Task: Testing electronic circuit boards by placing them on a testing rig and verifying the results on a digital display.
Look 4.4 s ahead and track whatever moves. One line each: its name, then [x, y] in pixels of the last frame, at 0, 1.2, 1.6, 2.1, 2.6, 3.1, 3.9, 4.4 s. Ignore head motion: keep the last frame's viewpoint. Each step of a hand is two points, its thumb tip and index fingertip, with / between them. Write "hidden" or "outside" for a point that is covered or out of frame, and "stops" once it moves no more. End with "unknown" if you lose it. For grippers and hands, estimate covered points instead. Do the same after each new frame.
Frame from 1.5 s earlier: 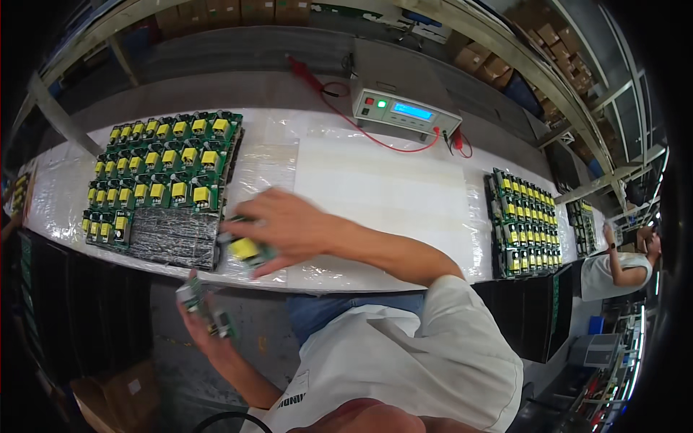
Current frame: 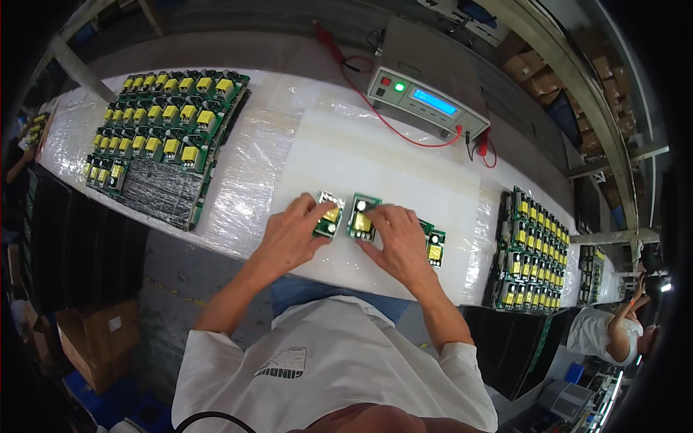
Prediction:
green circuit board with yellow transformer: [329, 215] [323, 142] [323, 149] [312, 125] stops
green circuit board with yellow transformer: [363, 220] [367, 157] [359, 159] [343, 138] [337, 134] stops
left hand: [322, 240]/[333, 206] [308, 157]/[328, 129] [321, 170]/[324, 137] [308, 147]/[313, 121] [308, 149]/[312, 123] [309, 150]/[314, 120] [313, 161]/[314, 125] [400, 263]/[413, 238]
right hand: [365, 238]/[367, 211] [370, 177]/[374, 154] [361, 179]/[365, 156] [347, 156]/[351, 135] [342, 151]/[344, 131] [343, 150]/[345, 130] [345, 153]/[349, 129] [447, 270]/[461, 245]

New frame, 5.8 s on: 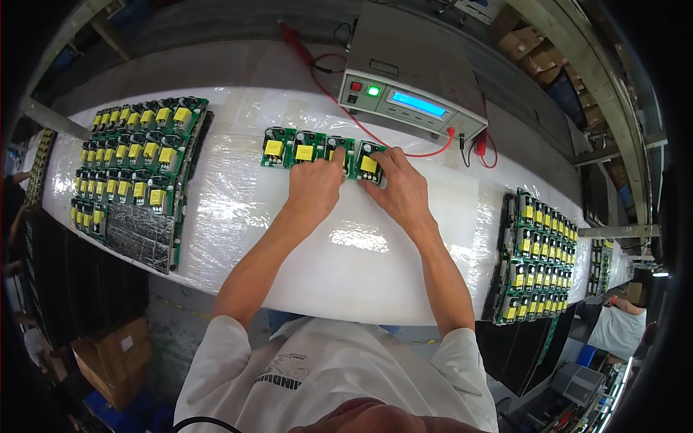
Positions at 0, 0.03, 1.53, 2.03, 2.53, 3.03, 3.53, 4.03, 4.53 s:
green circuit board with yellow transformer: [74, 213] [74, 213] [74, 213] [74, 213] [74, 213] [74, 213] [74, 213] [84, 204] [103, 221]
green circuit board with yellow transformer: [79, 218] [79, 218] [79, 218] [79, 218] [79, 218] [79, 218] [87, 209] [93, 203] [114, 224]
green circuit board with yellow transformer: [87, 220] [87, 220] [87, 220] [87, 220] [87, 220] [87, 220] [88, 216] [108, 201] [108, 201]
green circuit board with yellow transformer: [97, 218] [97, 218] [97, 218] [97, 218] [97, 218] [105, 219] [124, 232] [138, 233] [140, 242]
left hand: [332, 176]/[335, 153] [333, 177]/[335, 153] [332, 173]/[335, 155] [347, 166]/[344, 148] [192, 190]/[176, 172] [115, 225]/[107, 216] [94, 217]/[79, 203] [97, 197]/[84, 192] [119, 218]/[104, 205]
right hand: [370, 180]/[376, 158] [370, 180]/[376, 158] [371, 181]/[377, 158] [377, 180]/[378, 153] [391, 213]/[395, 189] [341, 234]/[339, 217] [161, 248]/[133, 234] [152, 247]/[135, 231] [155, 246]/[136, 226]

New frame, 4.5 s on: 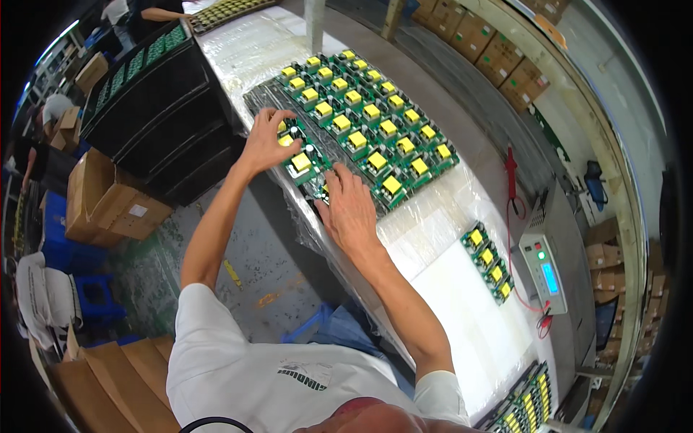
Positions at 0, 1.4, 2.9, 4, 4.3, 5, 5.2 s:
green circuit board with yellow transformer: [280, 127] hidden [471, 340] [510, 301] [509, 301] [513, 307] [513, 307]
green circuit board with yellow transformer: [286, 141] [331, 202] [485, 354] [517, 316] stops
green circuit board with yellow transformer: [301, 162] [354, 223] hidden [469, 382] [469, 382] [464, 377] [464, 376]
green circuit board with yellow transformer: [326, 191] hidden [490, 393] [490, 393] [490, 393] [481, 393] [479, 394]
left hand: [296, 142]/[292, 117] [334, 224]/[350, 176] [447, 347]/[468, 331] [490, 308]/[503, 293] [488, 308]/[502, 292] [448, 389]/[464, 381] [450, 388]/[465, 378]
right hand: [323, 204]/[330, 174] [346, 229]/[368, 198] [467, 363]/[483, 353] [502, 327]/[512, 319] [501, 326]/[511, 319] [457, 407]/[475, 395] [458, 401]/[478, 392]

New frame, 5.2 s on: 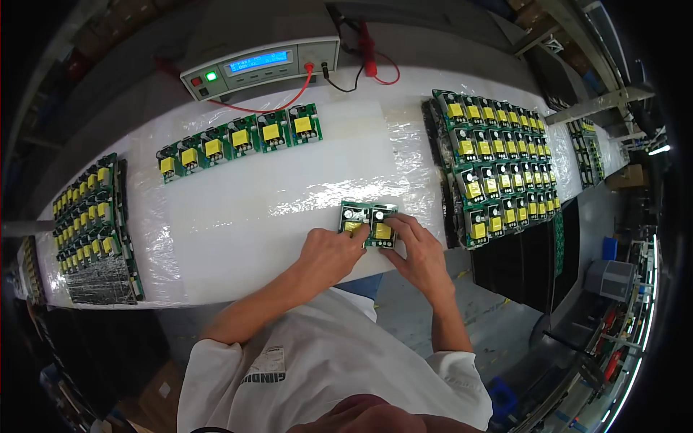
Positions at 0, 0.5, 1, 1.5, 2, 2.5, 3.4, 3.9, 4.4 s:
green circuit board with yellow transformer: [353, 224] [345, 129] [337, 118] stops
green circuit board with yellow transformer: [382, 229] [396, 135] [370, 115] stops
green circuit board with yellow transformer: [79, 255] [79, 255] [79, 255] [79, 255] [79, 255] hidden hidden hidden [236, 256]
green circuit board with yellow transformer: [87, 251] [87, 251] [87, 251] [87, 251] [87, 251] [94, 251] [107, 252] [233, 239] [256, 241]
green circuit board with yellow transformer: [96, 247] [96, 247] [96, 247] [96, 247] [96, 247] [104, 244] [119, 239] [293, 215] [306, 244]
green circuit board with yellow transformer: [108, 245] [108, 245] [108, 245] [108, 245] [108, 245] hidden hidden hidden [324, 255]
left hand: [360, 249]/[358, 225] [361, 151]/[351, 135] [338, 139]/[341, 123] [339, 180]/[342, 150] [119, 316]/[109, 306] [100, 231]/[86, 229] [122, 252]/[98, 244] [254, 255]/[215, 225] [262, 270]/[232, 241]
right hand: [387, 247]/[389, 222] [406, 160]/[403, 132] [383, 136]/[375, 111] [398, 140]/[398, 118] [151, 227]/[127, 207] [117, 237]/[102, 226] [130, 243]/[107, 225] [297, 232]/[282, 189] [307, 260]/[305, 220]

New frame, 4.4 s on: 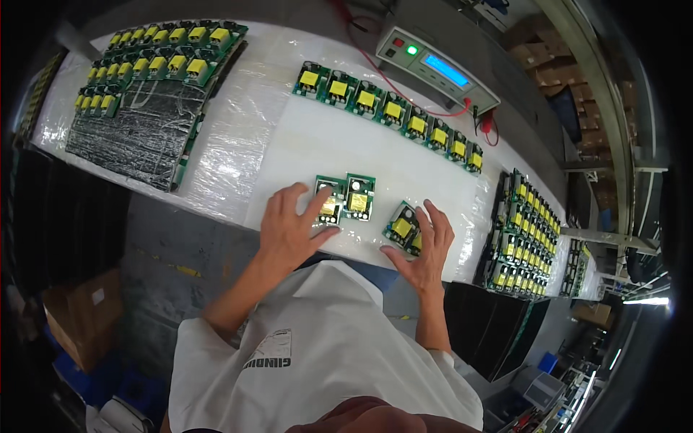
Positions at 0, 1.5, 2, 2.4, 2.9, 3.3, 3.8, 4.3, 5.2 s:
green circuit board with yellow transformer: [328, 202] [293, 124] [292, 123] stops
green circuit board with yellow transformer: [358, 200] [323, 131] stops
green circuit board with yellow transformer: [402, 226] [402, 226] [402, 226] [402, 226] [402, 226] [402, 226] [402, 226] [405, 227] [354, 142]
green circuit board with yellow transformer: [419, 241] [421, 238] [421, 238] [421, 238] [421, 238] [421, 238] [421, 238] [423, 241] [387, 154]
left hand: [340, 228]/[339, 187] [289, 145]/[298, 115] [288, 146]/[298, 114] [295, 148]/[302, 113] [224, 398]/[195, 354] [173, 385]/[140, 355] [210, 322]/[171, 305] [388, 237]/[400, 227] [349, 166]/[355, 136]
right hand: [386, 240]/[417, 207] [321, 152]/[325, 133] [321, 153]/[325, 133] [332, 153]/[338, 132] [322, 152]/[325, 130] [323, 149]/[324, 129] [326, 150]/[327, 128] [423, 252]/[438, 233] [383, 175]/[390, 164]

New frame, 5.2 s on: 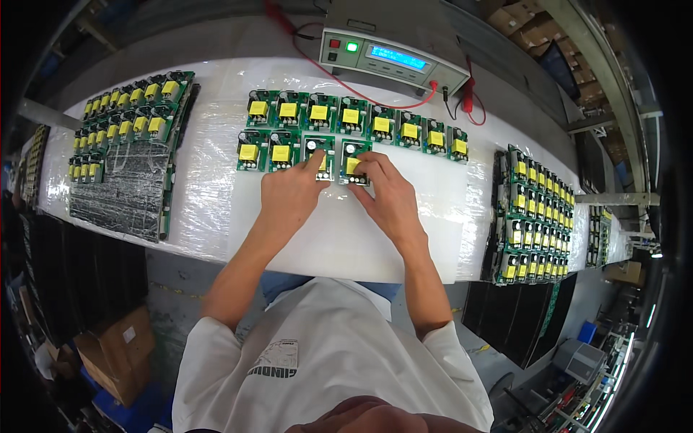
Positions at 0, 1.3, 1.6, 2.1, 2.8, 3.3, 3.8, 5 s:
green circuit board with yellow transformer: [77, 171] [77, 171] [81, 173] [91, 178] [106, 184] [106, 188] [115, 182] [115, 188]
green circuit board with yellow transformer: [84, 170] [84, 170] [84, 170] [84, 170] [119, 183] [122, 181] [139, 180] [152, 167]
left hand: [323, 183]/[320, 152] [129, 125]/[104, 122] [83, 137]/[67, 150] [87, 149]/[76, 153] [101, 175]/[96, 170] [101, 181]/[102, 172] [105, 176]/[104, 168] [140, 192]/[119, 167]
right hand: [357, 186]/[361, 174] [348, 203]/[350, 193] [329, 204]/[328, 195] [200, 194]/[183, 174] [131, 194]/[117, 163] [138, 185]/[121, 163] [155, 202]/[143, 162] [159, 187]/[160, 153]

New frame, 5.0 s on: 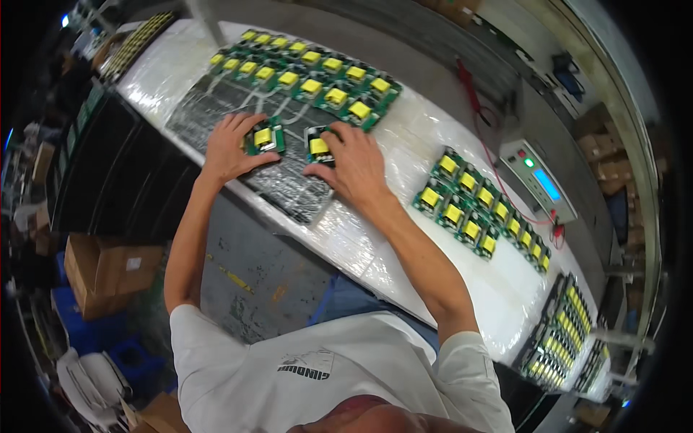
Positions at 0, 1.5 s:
green circuit board with yellow transformer: [263, 137] [480, 307]
green circuit board with yellow transformer: [319, 146] [491, 313]
left hand: [275, 157]/[266, 119] [447, 307]/[469, 292]
right hand: [309, 168]/[327, 136] [443, 313]/[462, 295]

